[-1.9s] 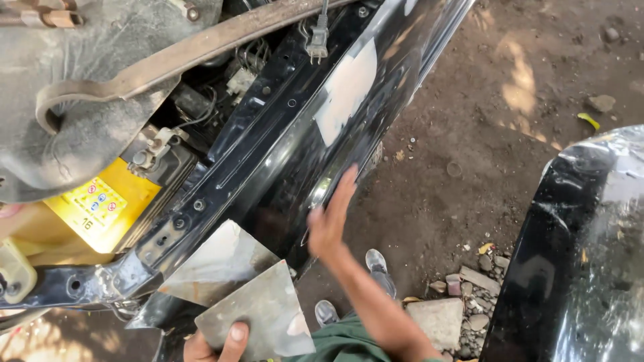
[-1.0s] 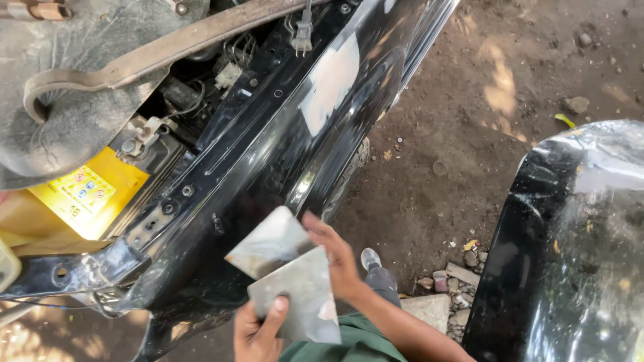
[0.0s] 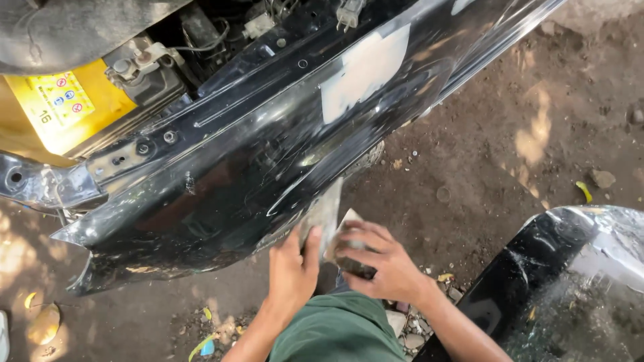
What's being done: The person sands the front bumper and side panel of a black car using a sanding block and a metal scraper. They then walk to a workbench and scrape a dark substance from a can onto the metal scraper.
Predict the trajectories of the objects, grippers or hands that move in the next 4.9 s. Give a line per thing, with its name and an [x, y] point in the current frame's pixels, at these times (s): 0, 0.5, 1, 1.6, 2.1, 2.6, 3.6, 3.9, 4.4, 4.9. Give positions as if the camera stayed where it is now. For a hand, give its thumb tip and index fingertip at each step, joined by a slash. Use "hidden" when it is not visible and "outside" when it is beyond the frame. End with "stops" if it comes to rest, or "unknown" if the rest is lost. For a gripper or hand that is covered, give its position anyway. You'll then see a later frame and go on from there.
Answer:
large flat metal scraper: [322, 219] [276, 252] [275, 255] [280, 255] [277, 256] [304, 240] [284, 259] [276, 263] [273, 269] [307, 250]
small stained metal spreader: [348, 241] [359, 161] [348, 175] [359, 156] [352, 172] [349, 258] [359, 159] [355, 157] [342, 184] [348, 273]
left hand: [315, 232]/[312, 227] [266, 257]/[271, 254] [264, 258]/[268, 254] [270, 258]/[274, 257] [267, 259]/[269, 253] [291, 241]/[301, 233] [277, 257]/[279, 252] [268, 261]/[270, 257] [266, 266]/[270, 265] [296, 248]/[302, 238]
right hand: [347, 275]/[340, 256] [344, 180]/[345, 163] [333, 190]/[338, 178] [344, 174]/[348, 155] [333, 183]/[344, 169] [345, 299]/[338, 276] [344, 180]/[345, 163] [339, 176]/[340, 160] [329, 196]/[333, 184] [345, 313]/[338, 284]

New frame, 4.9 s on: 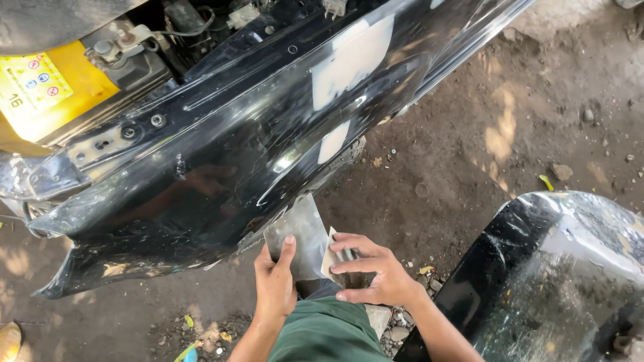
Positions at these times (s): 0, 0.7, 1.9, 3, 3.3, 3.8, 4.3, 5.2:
large flat metal scraper: [299, 240] [329, 228] [442, 127] [477, 61] [462, 67] [438, 81] [432, 96] [442, 95]
small stained metal spreader: [342, 259] [346, 260] [441, 163] [533, 58] [498, 75] [538, 78] [497, 97] [473, 109]
left hand: [288, 239]/[294, 229] [327, 240]/[325, 221] [440, 131]/[437, 122] [479, 52]/[465, 61] [466, 67]/[451, 76] [439, 71]/[426, 77] [435, 87]/[422, 94] [445, 86]/[432, 94]
right hand: [341, 299]/[333, 271] [339, 285]/[332, 258] [430, 186]/[432, 159] [529, 81]/[524, 60] [493, 91]/[491, 70] [552, 80]/[535, 72] [504, 100]/[502, 90] [483, 113]/[478, 105]

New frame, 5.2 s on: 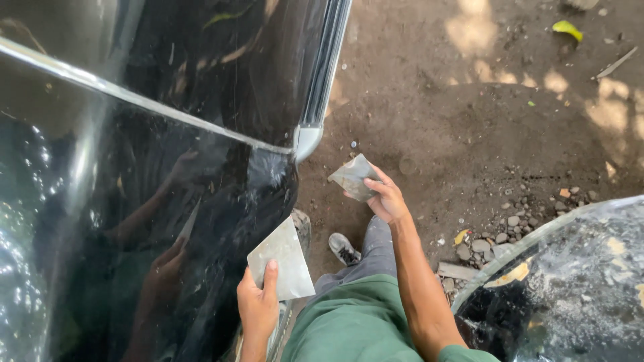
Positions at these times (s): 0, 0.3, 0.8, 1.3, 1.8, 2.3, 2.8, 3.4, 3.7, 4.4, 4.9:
large flat metal scraper: [281, 261] [310, 204] [362, 76] [395, 16] [395, 34] [389, 39] [385, 41] [382, 42] [381, 43] [377, 54] [376, 32]
small stained metal spreader: [355, 178] [395, 130] [425, 35] outside [343, 7] [334, 13] [334, 16] [336, 14] [332, 9] [333, 13] outside
left hand: [272, 262]/[272, 261] [303, 202]/[301, 200] [357, 65]/[350, 72] [392, 6]/[384, 23] [392, 29]/[391, 46] [385, 33]/[382, 49] [382, 36]/[378, 50] [378, 37]/[375, 52] [377, 37]/[374, 52] [374, 49]/[371, 63] [373, 26]/[371, 43]
right hand: [368, 181]/[361, 161] [410, 132]/[400, 112] [440, 33]/[428, 17] outside [347, 2]/outside [336, 5]/[329, 4] [339, 11]/[330, 8] [340, 8]/[332, 6] [336, 3]/[329, 1] [337, 8]/[330, 5] outside

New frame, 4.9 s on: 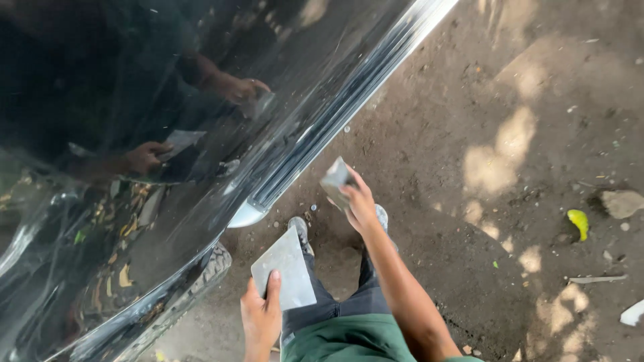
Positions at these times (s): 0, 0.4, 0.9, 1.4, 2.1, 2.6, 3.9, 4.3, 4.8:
large flat metal scraper: [283, 271] [301, 265] [285, 290] [309, 256] [304, 270] [343, 265] [391, 241] [409, 252] [391, 297]
small stained metal spreader: [338, 182] [349, 294] [340, 292] [338, 284] [364, 245] [372, 120] [446, 219] [499, 259] [436, 287]
left hand: [275, 274]/[274, 275] [291, 270]/[295, 254] [268, 294]/[268, 277] [308, 270]/[306, 267] [286, 270]/[291, 251] [331, 264]/[335, 268] [378, 254]/[375, 245] [391, 273]/[385, 253] [400, 315]/[384, 296]
right hand: [341, 190]/[343, 165] [371, 321]/[337, 313] [363, 316]/[323, 305] [360, 322]/[316, 302] [386, 253]/[360, 239] [380, 109]/[387, 49] [468, 225]/[443, 217] [520, 299]/[496, 265] [463, 313]/[427, 308]

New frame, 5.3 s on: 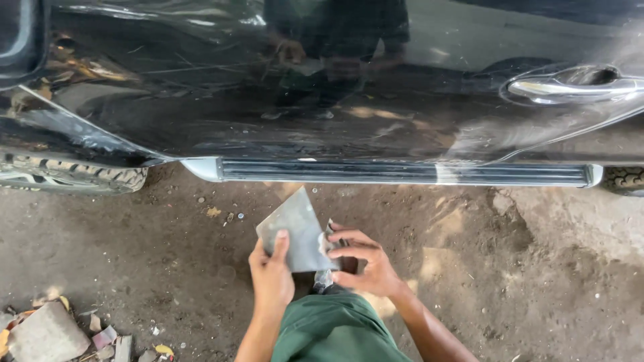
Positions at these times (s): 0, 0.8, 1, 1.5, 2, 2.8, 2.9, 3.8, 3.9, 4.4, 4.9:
large flat metal scraper: [297, 233] [266, 262] [253, 267] [142, 246] [25, 170] outside outside outside outside outside outside
small stained metal spreader: [337, 244] [338, 153] [340, 164] [259, 182] [94, 202] [74, 154] [69, 146] [60, 135] [61, 130] outside outside
left hand: [281, 234]/[284, 226] [252, 263]/[255, 258] [238, 265]/[243, 257] [126, 247]/[134, 238] [18, 181]/[26, 165] outside outside outside outside outside outside
right hand: [334, 278]/[329, 258] [344, 154]/[383, 135] [343, 165]/[379, 138] [256, 192]/[255, 177] [88, 215]/[80, 195] [72, 163]/[84, 154] [62, 152]/[78, 146] [48, 135]/[67, 128] [46, 127]/[67, 122] outside outside

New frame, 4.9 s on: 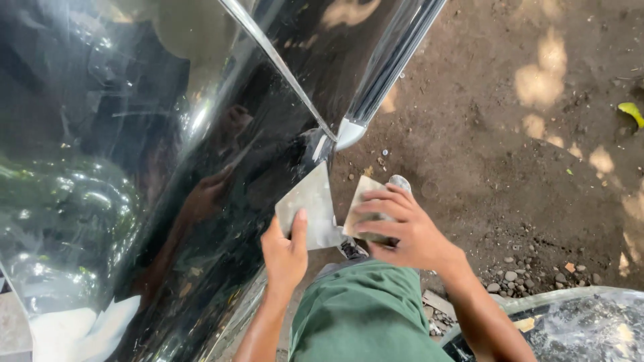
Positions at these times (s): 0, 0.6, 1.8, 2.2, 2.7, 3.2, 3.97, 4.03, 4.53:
large flat metal scraper: [309, 209] [286, 243] [284, 234] [304, 229] [293, 226] [297, 252] [299, 249] [302, 245] [310, 234]
small stained metal spreader: [370, 209] [331, 149] [336, 203] [359, 219] [344, 205] [329, 146] [327, 178] [332, 183] [361, 208]
left hand: [302, 212]/[299, 204] [278, 244]/[277, 237] [280, 239]/[272, 229] [288, 229]/[290, 219] [288, 233]/[274, 220] [292, 252]/[288, 247] [294, 250]/[290, 247] [296, 247]/[291, 250] [295, 231]/[299, 228]
right hand: [372, 242]/[360, 230] [326, 156]/[327, 142] [335, 226]/[329, 206] [361, 251]/[349, 236] [348, 224]/[336, 206] [325, 155]/[327, 139] [323, 189]/[323, 173] [331, 198]/[328, 181] [378, 223]/[366, 211]

